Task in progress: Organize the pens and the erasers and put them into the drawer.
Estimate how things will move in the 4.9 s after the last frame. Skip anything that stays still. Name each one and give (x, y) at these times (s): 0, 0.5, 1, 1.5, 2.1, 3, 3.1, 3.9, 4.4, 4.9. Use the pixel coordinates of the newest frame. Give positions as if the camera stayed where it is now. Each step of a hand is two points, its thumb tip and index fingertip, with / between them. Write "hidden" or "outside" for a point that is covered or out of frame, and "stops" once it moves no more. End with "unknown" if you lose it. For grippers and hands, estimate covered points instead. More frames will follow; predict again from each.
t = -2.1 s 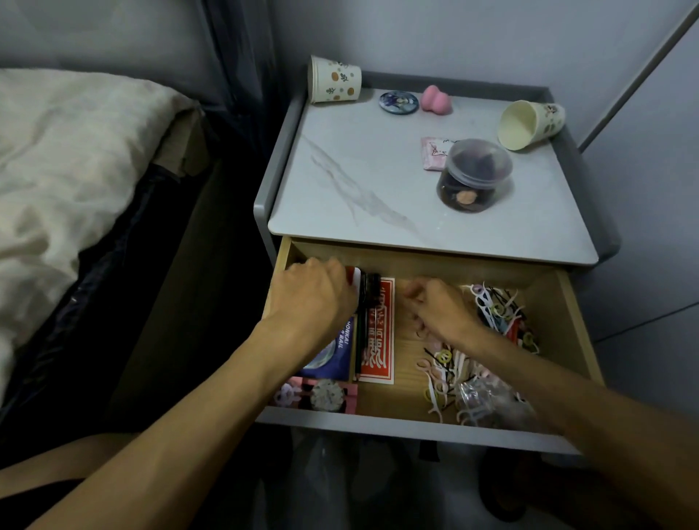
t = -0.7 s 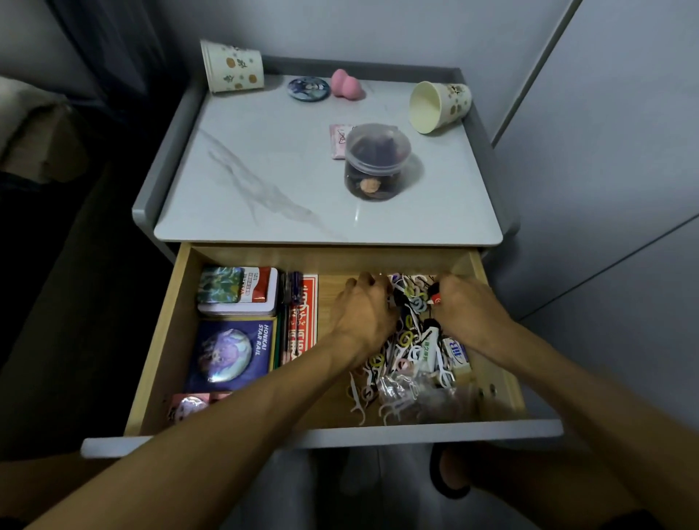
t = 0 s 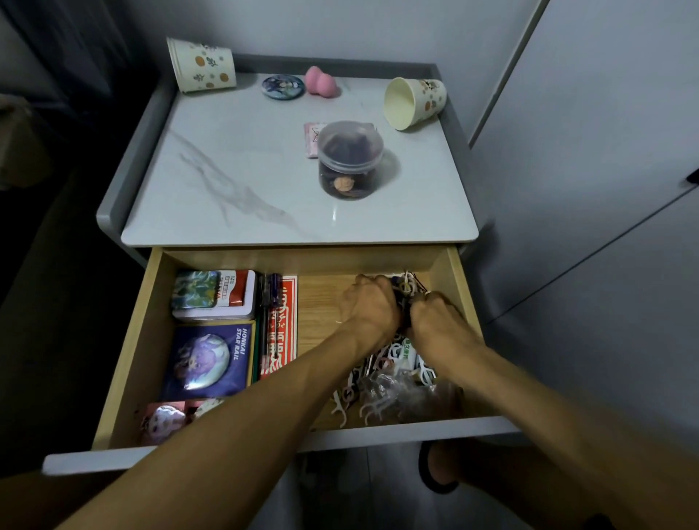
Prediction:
blue lighter: hidden hidden (400, 310) (370, 288) (316, 277) (237, 261) (239, 263) (278, 246) (299, 302) (287, 298)
red lighter: (412, 306) (412, 315) (431, 271) (411, 273) (383, 275) (302, 296) (285, 300) (262, 318) (194, 255) (193, 255)
white lighter: (407, 354) (413, 361) (418, 310) (398, 314) (354, 321) (259, 296) (258, 298) (243, 305) (166, 250) (165, 249)
left hand: (393, 294)/(378, 290) (402, 302)/(384, 306) (386, 300)/(389, 306) (369, 300)/(377, 307) (319, 300)/(325, 307) (265, 287)/(267, 279) (271, 286)/(273, 274) (265, 309)/(255, 291) (195, 246)/(173, 237) (187, 245)/(174, 234)
right hand: (417, 325)/(411, 315) (404, 332)/(415, 328) (416, 275)/(427, 286) (388, 283)/(399, 298) (352, 289)/(352, 291) (283, 263)/(276, 282) (272, 267)/(269, 285) (278, 235)/(264, 237) (298, 301)/(297, 308) (290, 301)/(295, 298)

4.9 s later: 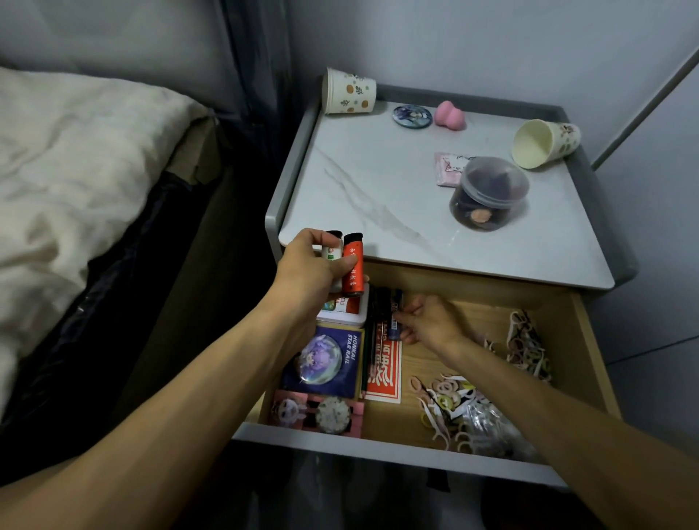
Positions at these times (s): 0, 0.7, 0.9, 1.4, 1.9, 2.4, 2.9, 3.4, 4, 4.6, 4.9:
red lighter: (353, 264) (402, 312) (403, 309) (424, 318) (409, 315) stops
white lighter: (333, 256) (387, 293) (386, 294) (358, 277) (352, 276) (374, 292) (407, 325) (431, 318) stops
left hand: (352, 255)/(338, 243) (402, 306)/(390, 283) (398, 307)/(386, 283) (359, 279)/(361, 268) (354, 279)/(352, 268) (376, 289)/(368, 284) (387, 311)/(388, 310) (332, 289)/(312, 283) (336, 285)/(322, 279) (456, 423)/(469, 362) (456, 405)/(477, 350)
right hand: (396, 317)/(403, 315) (410, 286)/(398, 296) (405, 284)/(393, 295) (418, 316)/(420, 319) (409, 316)/(413, 315) (411, 309)/(418, 309) (407, 316)/(402, 324) (425, 317)/(434, 316) (430, 314)/(437, 316) (533, 398)/(505, 345) (534, 370)/(515, 340)

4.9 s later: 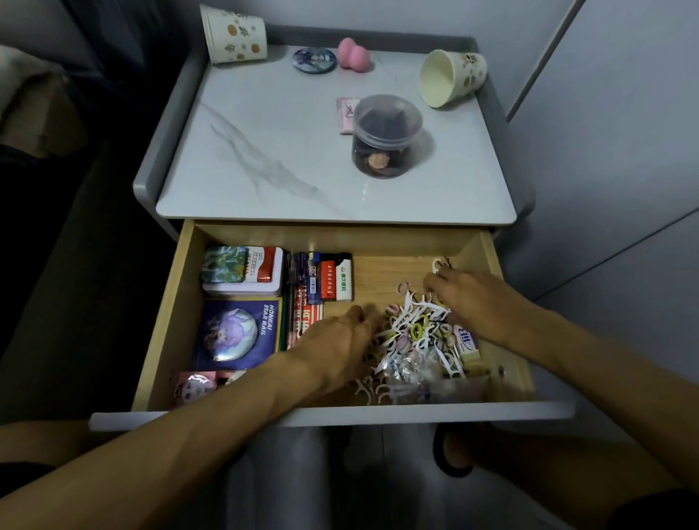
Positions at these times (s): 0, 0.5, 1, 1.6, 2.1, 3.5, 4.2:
eraser in blue and white sleeve: (466, 342) (456, 338) (446, 334) (457, 339) (468, 345) hidden hidden
silver hex key: hidden hidden (456, 355) (440, 335) hidden hidden hidden
small clear plastic bag: (410, 369) (410, 369) (388, 351) (375, 350) (380, 360) (365, 364) (444, 355)
left hand: (373, 359)/(391, 302) (404, 360)/(425, 333) (383, 343)/(389, 343) (372, 333)/(357, 298) (379, 341)/(381, 334) (344, 325)/(340, 323) (350, 321)/(352, 310)
right hand: (451, 314)/(432, 287) (463, 335)/(443, 310) (459, 333)/(435, 316) (449, 333)/(446, 328) (449, 326)/(456, 328) (371, 379)/(365, 350) (428, 321)/(420, 295)

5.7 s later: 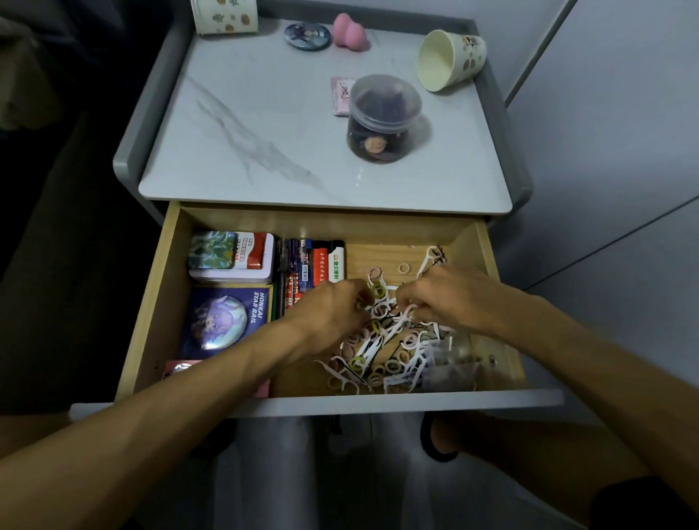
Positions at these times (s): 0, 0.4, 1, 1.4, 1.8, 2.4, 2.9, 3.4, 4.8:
eraser in blue and white sleeve: (443, 329) (447, 320) (454, 302) (417, 284) (381, 298) hidden hidden (338, 280) (338, 280)
silver hex key: hidden (393, 314) (386, 308) (355, 302) (337, 314) (290, 263) (305, 262) (313, 255) (301, 227)
silver hex key: hidden hidden hidden hidden hidden (287, 272) (300, 271) (311, 265) (308, 237)
left hand: (371, 309)/(378, 298) (387, 322)/(385, 324) (372, 300)/(382, 300) (362, 286)/(367, 298) (348, 289)/(366, 303) (295, 244)/(304, 246) (311, 244)/(320, 248) (319, 243)/(329, 246) (303, 228)/(309, 233)
right hand: (407, 316)/(398, 309) (396, 316)/(393, 306) (398, 298)/(398, 303) (366, 284)/(371, 279) (344, 295)/(355, 289) (360, 287)/(365, 277) (367, 300)/(368, 294) (337, 258)/(337, 244) (317, 251)/(318, 246)

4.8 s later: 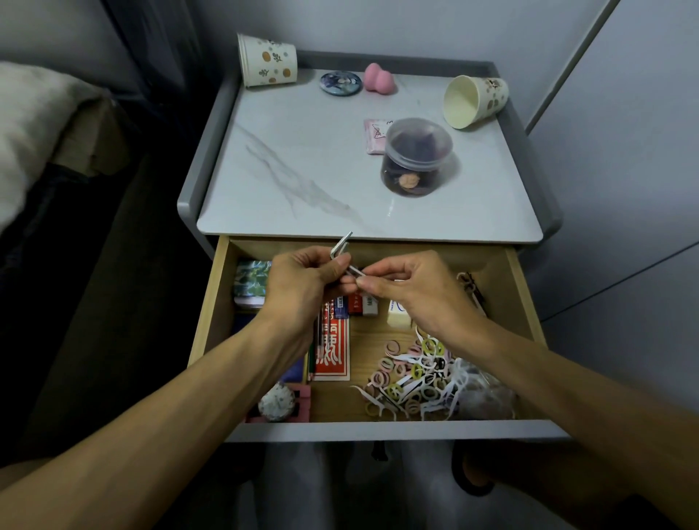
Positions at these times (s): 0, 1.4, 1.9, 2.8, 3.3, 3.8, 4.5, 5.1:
eraser in blue and white sleeve: (399, 314) (399, 314) (399, 314) (399, 314) (399, 314) (374, 293) (381, 285) (391, 288)
silver hex key: (344, 259) (340, 280) (395, 293) (381, 292) stops
silver hex key: (351, 268) (344, 285) (394, 299) (379, 296) stops
left hand: (346, 260)/(352, 265) (329, 269)/(330, 274) (273, 253)/(264, 249) (254, 269)/(247, 264) (255, 270)/(248, 265) (264, 275)/(249, 267) (268, 278)/(252, 271) (393, 342)/(395, 311)
right hand: (360, 281)/(359, 276) (359, 293)/(359, 302) (403, 309)/(400, 319) (389, 296)/(389, 312) (387, 281)/(383, 275) (387, 298)/(398, 279) (383, 283)/(397, 276) (439, 318)/(449, 309)

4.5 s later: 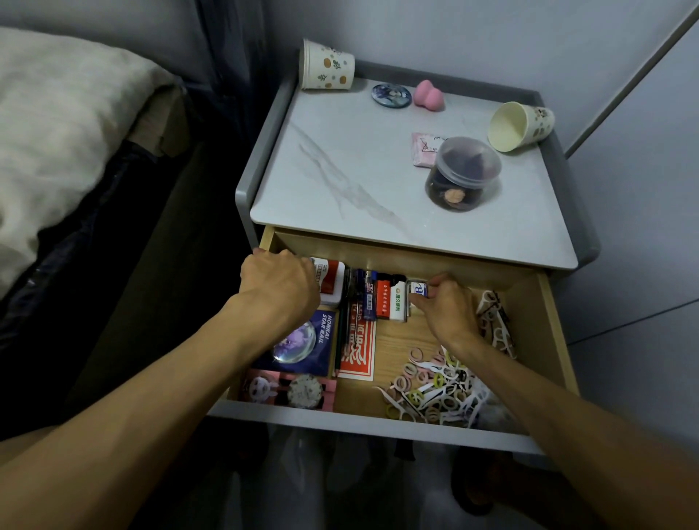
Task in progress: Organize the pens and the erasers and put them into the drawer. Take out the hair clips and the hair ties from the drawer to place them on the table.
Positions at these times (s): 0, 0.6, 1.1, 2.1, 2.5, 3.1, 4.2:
bunch of hair ties, pins and floss picks: hidden hidden (440, 378) (446, 381) (441, 382) (453, 347) (332, 181)
bunch of hair ties, pins and floss picks: hidden hidden (470, 350) (471, 363) (488, 337) (499, 313) (404, 158)
left hand: (310, 272)/(294, 264) (424, 349)/(427, 319) (423, 407)/(450, 343) (430, 388)/(437, 373) (423, 377)/(436, 370) (435, 353)/(441, 348) (323, 191)/(324, 191)
right hand: (412, 292)/(426, 286) (464, 333)/(473, 325) (472, 367)/(461, 331) (468, 379)/(452, 360) (483, 346)/(474, 335) (499, 318)/(489, 303) (405, 167)/(398, 160)

